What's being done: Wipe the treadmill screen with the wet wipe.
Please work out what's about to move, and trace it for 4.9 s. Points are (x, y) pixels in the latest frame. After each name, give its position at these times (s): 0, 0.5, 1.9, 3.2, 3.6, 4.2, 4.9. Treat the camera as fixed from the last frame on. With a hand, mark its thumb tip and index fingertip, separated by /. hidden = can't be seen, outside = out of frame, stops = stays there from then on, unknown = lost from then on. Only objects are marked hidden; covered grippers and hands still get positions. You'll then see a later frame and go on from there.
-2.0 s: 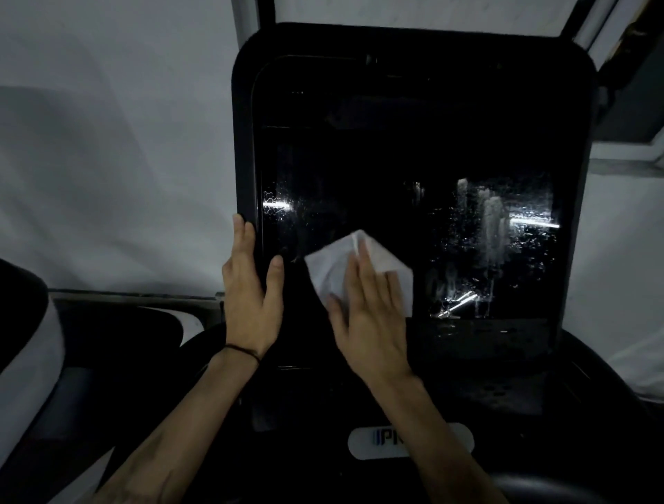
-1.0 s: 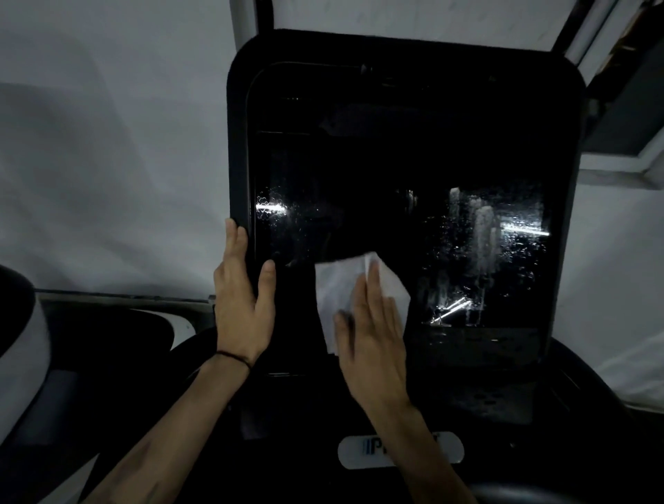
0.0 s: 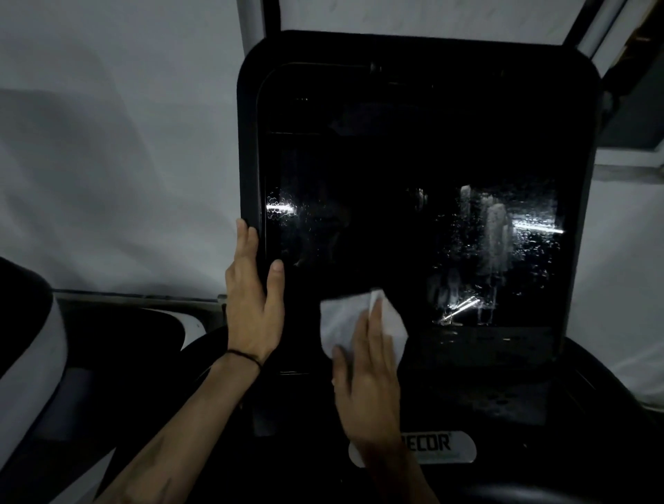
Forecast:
white wet wipe: (362, 331) (355, 310) (402, 327) (410, 328) (403, 342) (410, 316) (405, 311)
left hand: (275, 260)/(248, 223) (274, 260)/(248, 227) (289, 250)/(255, 215) (287, 262)/(261, 227) stops
right hand: (337, 345)/(366, 307) (336, 324)/(359, 289) (386, 340)/(405, 302) (396, 343)/(414, 303) (386, 354)/(404, 312) (394, 330)/(415, 291) (380, 324)/(404, 286)

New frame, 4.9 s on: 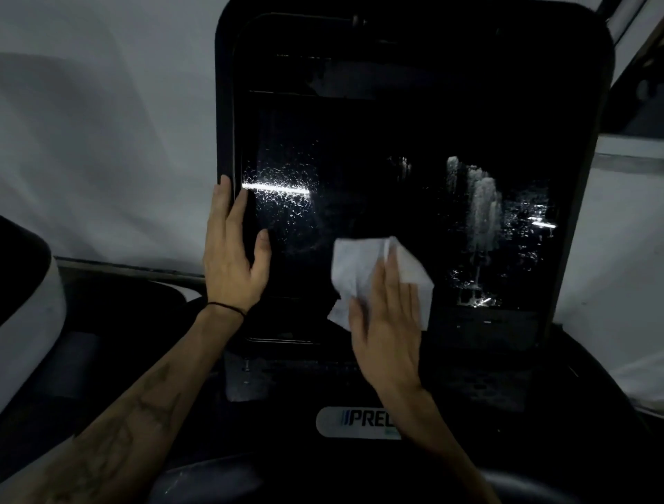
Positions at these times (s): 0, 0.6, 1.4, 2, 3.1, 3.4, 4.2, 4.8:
white wet wipe: (381, 285) (387, 244) (364, 240) (390, 214) (370, 184) (366, 181) (392, 155) (398, 144)
right hand: (354, 296)/(382, 259) (369, 255)/(395, 222) (339, 254)/(364, 218) (366, 225)/(396, 193) (344, 193)/(373, 157) (338, 192)/(367, 156) (368, 167)/(403, 136) (379, 153)/(412, 122)

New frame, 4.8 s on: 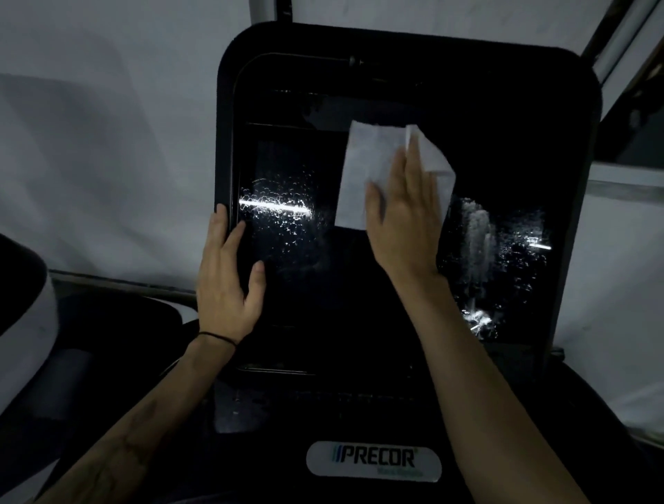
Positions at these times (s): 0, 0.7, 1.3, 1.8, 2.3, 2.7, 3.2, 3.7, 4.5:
white wet wipe: (393, 177) (396, 193) (396, 184) (404, 209) (391, 189) (405, 196) (402, 228) (412, 214) (416, 242)
right hand: (374, 185)/(407, 155) (377, 206)/(407, 177) (373, 190)/(404, 161) (374, 224)/(406, 189) (362, 197)/(390, 164) (386, 204)/(415, 176) (368, 238)/(404, 208) (389, 229)/(421, 196) (392, 258)/(420, 227)

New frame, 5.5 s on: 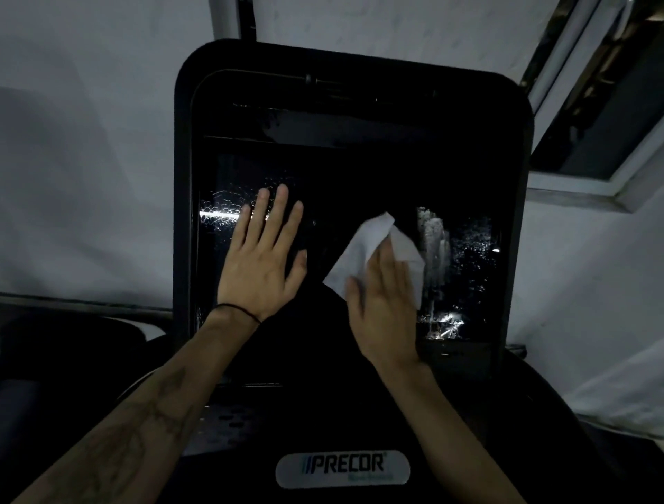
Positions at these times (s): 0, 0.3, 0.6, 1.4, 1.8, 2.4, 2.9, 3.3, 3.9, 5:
white wet wipe: (376, 263) (382, 251) (386, 245) (377, 291) (371, 294) (373, 308) (372, 286) (379, 293) (368, 311) (378, 328)
right hand: (353, 275)/(378, 243) (367, 267)/(392, 232) (372, 260)/(398, 226) (358, 305)/(381, 279) (344, 307)/(368, 278) (350, 317)/(376, 289) (354, 301)/(375, 268) (367, 307)/(388, 274) (347, 326)/(367, 289) (364, 343)/(388, 308)

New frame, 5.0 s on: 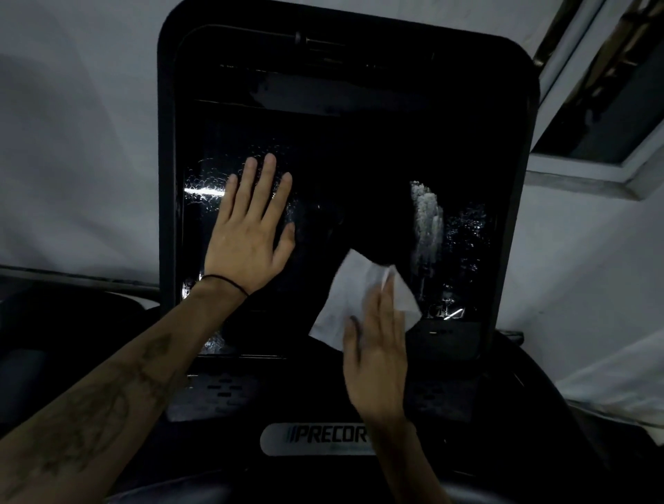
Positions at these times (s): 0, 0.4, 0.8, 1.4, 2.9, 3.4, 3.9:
white wet wipe: (365, 303) (357, 321) (366, 310) (380, 312) (383, 270) (393, 282) (385, 263)
right hand: (350, 318)/(377, 285) (332, 336)/(358, 303) (346, 323)/(369, 290) (355, 324)/(383, 290) (365, 273)/(391, 243) (375, 290)/(407, 260) (366, 268)/(393, 238)

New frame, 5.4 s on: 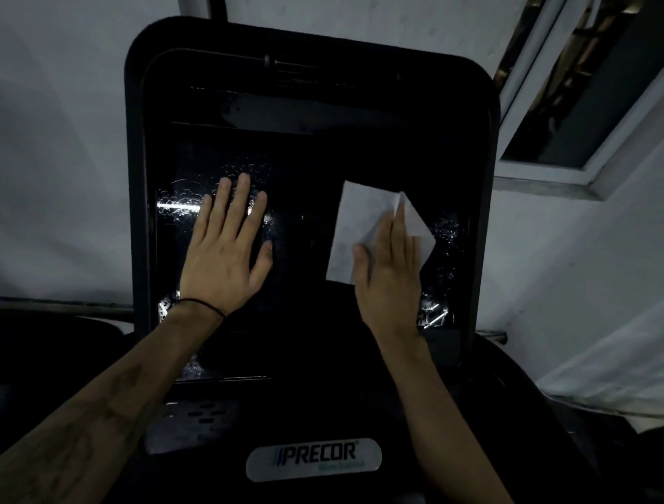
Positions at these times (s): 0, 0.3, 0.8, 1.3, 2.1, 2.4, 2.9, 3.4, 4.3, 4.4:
white wet wipe: (379, 235) (374, 231) (384, 224) (383, 250) (385, 242) (391, 240) (380, 241) (378, 208) (373, 196) (389, 178)
right hand: (360, 247)/(393, 217) (351, 241)/(380, 209) (367, 237)/(401, 209) (357, 266)/(394, 241) (347, 256)/(391, 231) (363, 254)/(406, 228) (346, 252)/(382, 234) (339, 227)/(373, 206) (344, 208)/(371, 174) (368, 189)/(393, 157)

